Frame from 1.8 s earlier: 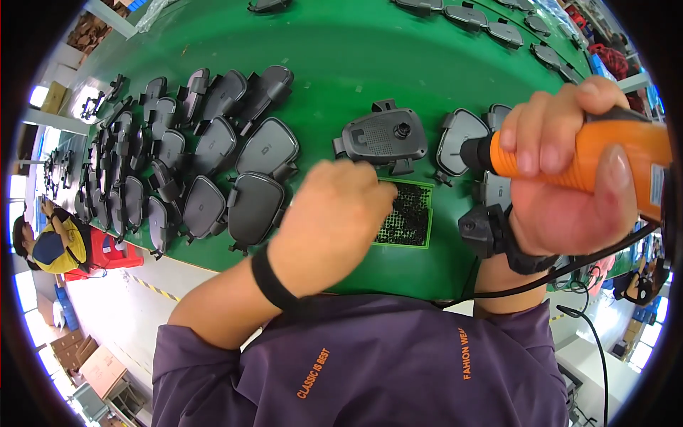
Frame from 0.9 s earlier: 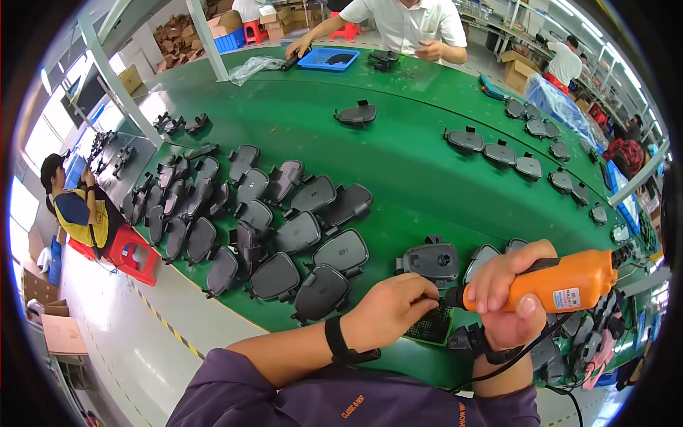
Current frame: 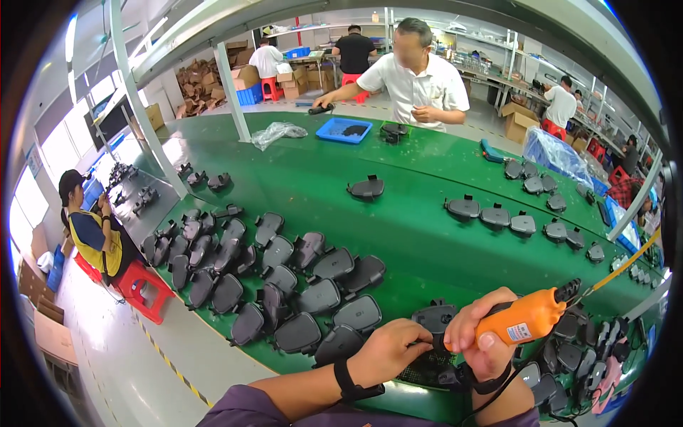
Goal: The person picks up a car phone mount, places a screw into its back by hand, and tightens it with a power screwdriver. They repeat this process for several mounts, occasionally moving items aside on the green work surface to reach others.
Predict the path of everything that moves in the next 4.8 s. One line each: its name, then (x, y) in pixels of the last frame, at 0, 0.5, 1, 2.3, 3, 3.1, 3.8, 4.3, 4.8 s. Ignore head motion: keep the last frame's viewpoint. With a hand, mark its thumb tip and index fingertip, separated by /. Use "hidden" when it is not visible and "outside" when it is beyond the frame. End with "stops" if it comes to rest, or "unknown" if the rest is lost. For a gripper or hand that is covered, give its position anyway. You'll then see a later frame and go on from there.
orange power screwdriver: (512, 322) (493, 304) (472, 272) (531, 317) (585, 358) (585, 354) (560, 321) (573, 336) (587, 358)
black car phone mount: (434, 318) (428, 318) (431, 319) (437, 320) (423, 243) (422, 241) (406, 240) stops
black car phone mount: (365, 188) (365, 188) (365, 188) (365, 188) (365, 188) (365, 188) (350, 184) (379, 169) (446, 314)
left hand: (426, 348)/(428, 340) (424, 336)/(423, 311) (424, 331)/(413, 309) (427, 330)/(419, 309) (413, 231)/(399, 219) (409, 228)/(398, 213) (333, 187)/(339, 175) (364, 163)/(360, 154) (433, 299)/(428, 304)
right hand: (484, 335)/(482, 311) (477, 313)/(476, 289) (448, 273)/(446, 259) (506, 321)/(508, 290) (570, 383)/(591, 335) (569, 381)/(590, 333) (547, 340)/(559, 310) (565, 355)/(573, 316) (586, 373)/(592, 330)

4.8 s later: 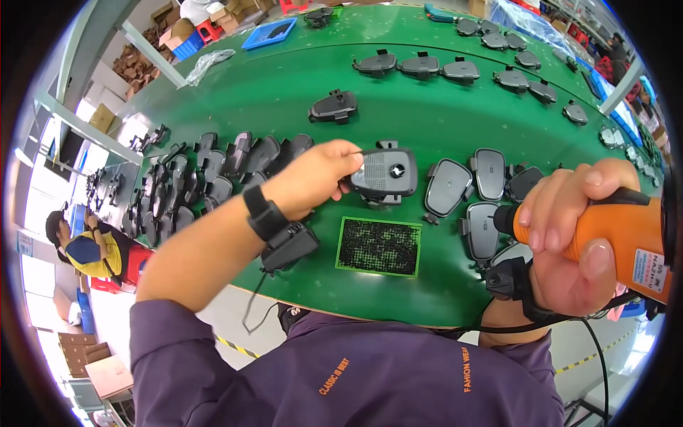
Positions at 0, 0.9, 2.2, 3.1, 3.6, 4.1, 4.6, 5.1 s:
orange power screwdriver: (598, 235) (517, 183) (449, 189) (480, 133) (468, 128) (463, 126) (468, 128) (508, 178)
black car phone mount: (382, 173) (394, 195) (394, 195) (400, 195) (402, 195) (399, 198) (401, 197) (396, 198)
left hand: (364, 158)/(366, 168) (392, 258)/(401, 243) (409, 248)/(397, 234) (381, 217)/(393, 195) (380, 217)/(395, 197) (376, 217)/(392, 198) (375, 217)/(394, 197) (359, 244)/(367, 230)
right hand: (599, 268)/(597, 178) (530, 173)/(490, 104) (488, 236)/(459, 151) (498, 122)/(463, 93) (467, 117)/(447, 112) (462, 114)/(446, 116) (450, 123)/(443, 125) (538, 168)/(506, 98)

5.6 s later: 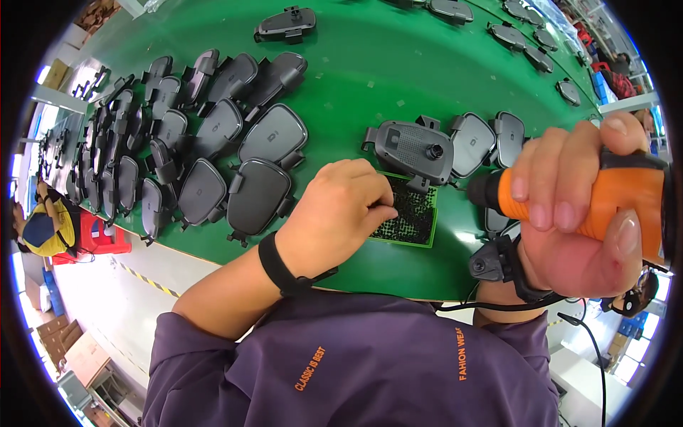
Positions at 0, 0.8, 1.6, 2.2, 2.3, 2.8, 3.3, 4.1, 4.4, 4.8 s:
orange power screwdriver: (582, 199) (527, 162) (459, 101) (475, 121) (477, 110) (584, 172) (585, 202) (594, 211) (588, 213) (584, 165)
left hand: (389, 209)/(382, 206) (402, 209)/(392, 191) (396, 175)/(394, 125) (396, 172)/(395, 129) (393, 171)/(391, 128) (371, 210)/(376, 205) (388, 211)/(388, 199) (436, 208)/(453, 176) (435, 211)/(455, 174) (404, 173)/(433, 135)
right hand: (621, 199)/(581, 73) (588, 211)/(520, 68) (486, 99)/(425, 48) (473, 116)/(432, 82) (502, 121)/(449, 70) (643, 210)/(615, 104) (614, 253)/(597, 149) (607, 266)/(591, 178) (596, 273)/(577, 193) (592, 182)/(560, 132)

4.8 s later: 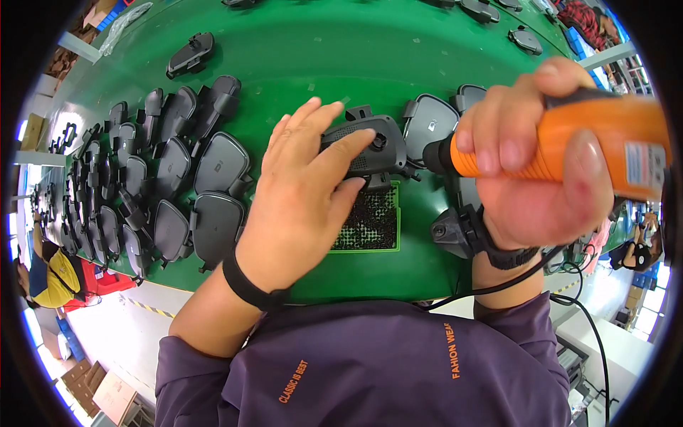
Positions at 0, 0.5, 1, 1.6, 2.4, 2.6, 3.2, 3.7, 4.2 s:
orange power screwdriver: (555, 144) (515, 124) (515, 127) (581, 194) (508, 172) (486, 184) (465, 192) (411, 36) (335, 24)
black car phone mount: (362, 146) (358, 148) (358, 149) (344, 150) stops
left hand: (349, 180)/(369, 134) (339, 183)/(353, 148) (339, 181)/(353, 147) (356, 232)/(354, 221) (343, 214)/(334, 203) (348, 215)/(334, 204) (351, 213)/(336, 200) (342, 166)/(311, 125) (345, 167)/(320, 137)
right hand: (569, 169)/(515, 103) (517, 127)/(468, 90) (486, 129)/(460, 99) (606, 267)/(543, 60) (614, 286)/(468, 20) (609, 290)/(488, 38) (603, 311)/(519, 91) outside (286, 25)/(287, 26)

